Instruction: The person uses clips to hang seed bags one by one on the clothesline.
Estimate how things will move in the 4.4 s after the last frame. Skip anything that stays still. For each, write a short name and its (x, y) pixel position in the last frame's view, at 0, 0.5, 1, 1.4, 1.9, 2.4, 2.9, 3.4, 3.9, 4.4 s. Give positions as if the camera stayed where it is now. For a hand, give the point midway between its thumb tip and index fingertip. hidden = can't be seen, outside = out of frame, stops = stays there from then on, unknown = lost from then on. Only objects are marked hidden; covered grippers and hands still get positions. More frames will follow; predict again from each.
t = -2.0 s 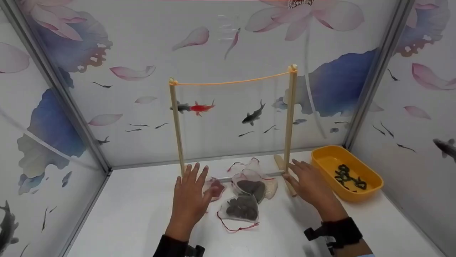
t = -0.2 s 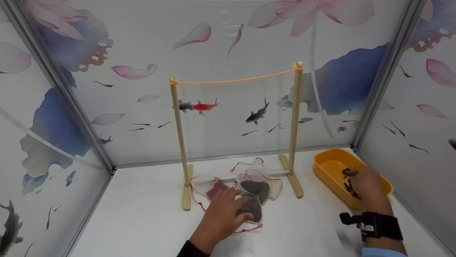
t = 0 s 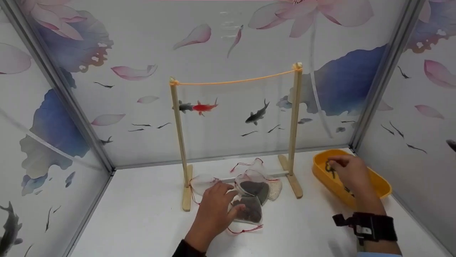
dark green clip: (330, 168) (243, 183) (240, 187) (243, 186) (239, 182) (227, 181) (227, 183) (228, 172) (240, 89) (259, 72)
mesh bag of black seeds: (251, 179) hidden hidden hidden hidden (251, 181) (252, 180) (261, 173) (277, 120) (279, 104)
left hand: (245, 200) (245, 194) (242, 190) (245, 192) (237, 187) (226, 185) (227, 186) (227, 176) (236, 96) (256, 71)
right hand: (329, 162) (248, 176) (244, 183) (248, 181) (254, 179) (267, 179) (267, 179) (269, 166) (285, 112) (288, 93)

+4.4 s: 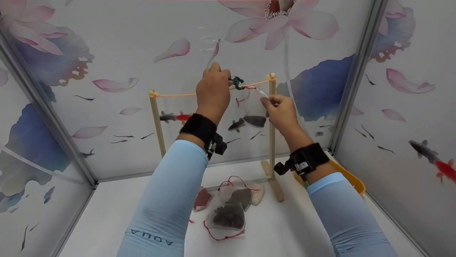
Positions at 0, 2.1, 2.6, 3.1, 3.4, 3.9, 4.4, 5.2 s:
dark green clip: (237, 83) (248, 102) stops
dark green clip: hidden hidden hidden hidden (272, 170) (224, 196) (212, 191) (203, 188)
mesh bag of black seeds: (255, 113) (245, 129) stops
mesh bag of brown seeds: (228, 216) (228, 216) (228, 216) (228, 216) (228, 216) (228, 216) (228, 216) (216, 223)
left hand: (233, 82) (254, 218) (257, 227) (246, 219) (232, 199) (227, 192) (218, 192) (207, 191)

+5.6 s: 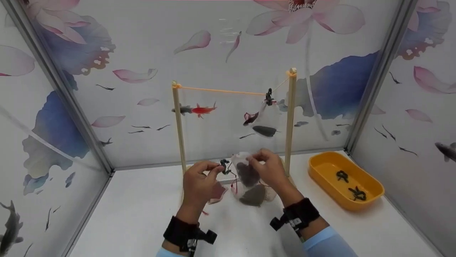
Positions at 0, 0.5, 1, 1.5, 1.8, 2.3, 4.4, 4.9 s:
dark green clip: (225, 166) (239, 101) (245, 92) (248, 96) (249, 97) (250, 106) stops
mesh bag of brown seeds: (246, 171) (253, 128) (252, 118) (254, 117) (255, 118) (255, 123) (248, 130) (248, 130)
left hand: (226, 167) (242, 102) (248, 84) (252, 88) (253, 88) (249, 89) (192, 202) (191, 202)
right hand: (252, 160) (263, 117) (261, 108) (262, 106) (263, 106) (263, 110) unknown

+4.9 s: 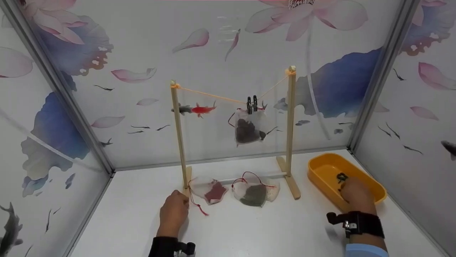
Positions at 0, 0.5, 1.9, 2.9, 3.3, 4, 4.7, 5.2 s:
dark green clip: hidden hidden (230, 187) (219, 188) (221, 185) (232, 112) (255, 89) (260, 95)
mesh bag of green seeds: (252, 194) (252, 194) (252, 194) (258, 196) (260, 183) (278, 136) (274, 119) (274, 120)
left hand: (192, 202) (192, 202) (231, 189) (216, 186) (217, 184) (230, 115) (255, 85) (263, 90)

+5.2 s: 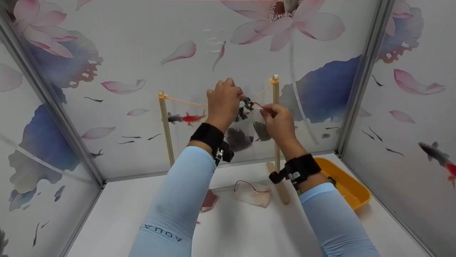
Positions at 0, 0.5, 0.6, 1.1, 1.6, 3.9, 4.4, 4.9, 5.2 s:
dark green clip: (335, 204) (335, 204) (335, 204) (335, 204) (335, 204) hidden hidden (306, 171) (259, 172)
mesh bag of green seeds: (261, 127) (260, 127) (259, 128) (259, 134) (253, 134) stops
left hand: (248, 98) (252, 101) (254, 101) (244, 134) (200, 185) (184, 208) (183, 208) (186, 203) (203, 191)
right hand: (264, 112) (263, 112) (263, 114) (266, 123) (276, 160) unknown

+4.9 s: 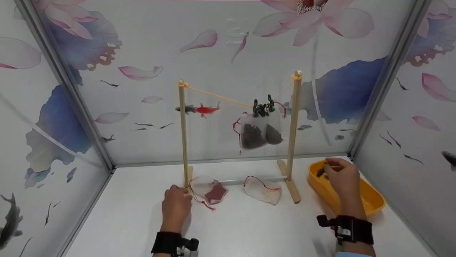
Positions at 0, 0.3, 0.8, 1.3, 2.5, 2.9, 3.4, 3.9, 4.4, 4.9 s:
dark green clip: (321, 172) (273, 169) (241, 188) (242, 202) (252, 205) (244, 196) (244, 195) (231, 188) (231, 190) (232, 192)
mesh bag of white seeds: (263, 191) (263, 191) (263, 191) (263, 191) (263, 191) (263, 191) (263, 191) (263, 191) (249, 190) (252, 199)
left hand: (195, 194) (214, 183) (244, 185) (244, 192) (242, 204) (246, 197) (243, 196) (231, 193) stops
right hand: (321, 163) (283, 166) (246, 185) (242, 190) (255, 203) (247, 191) (247, 189) (259, 180) (259, 186) (259, 191)

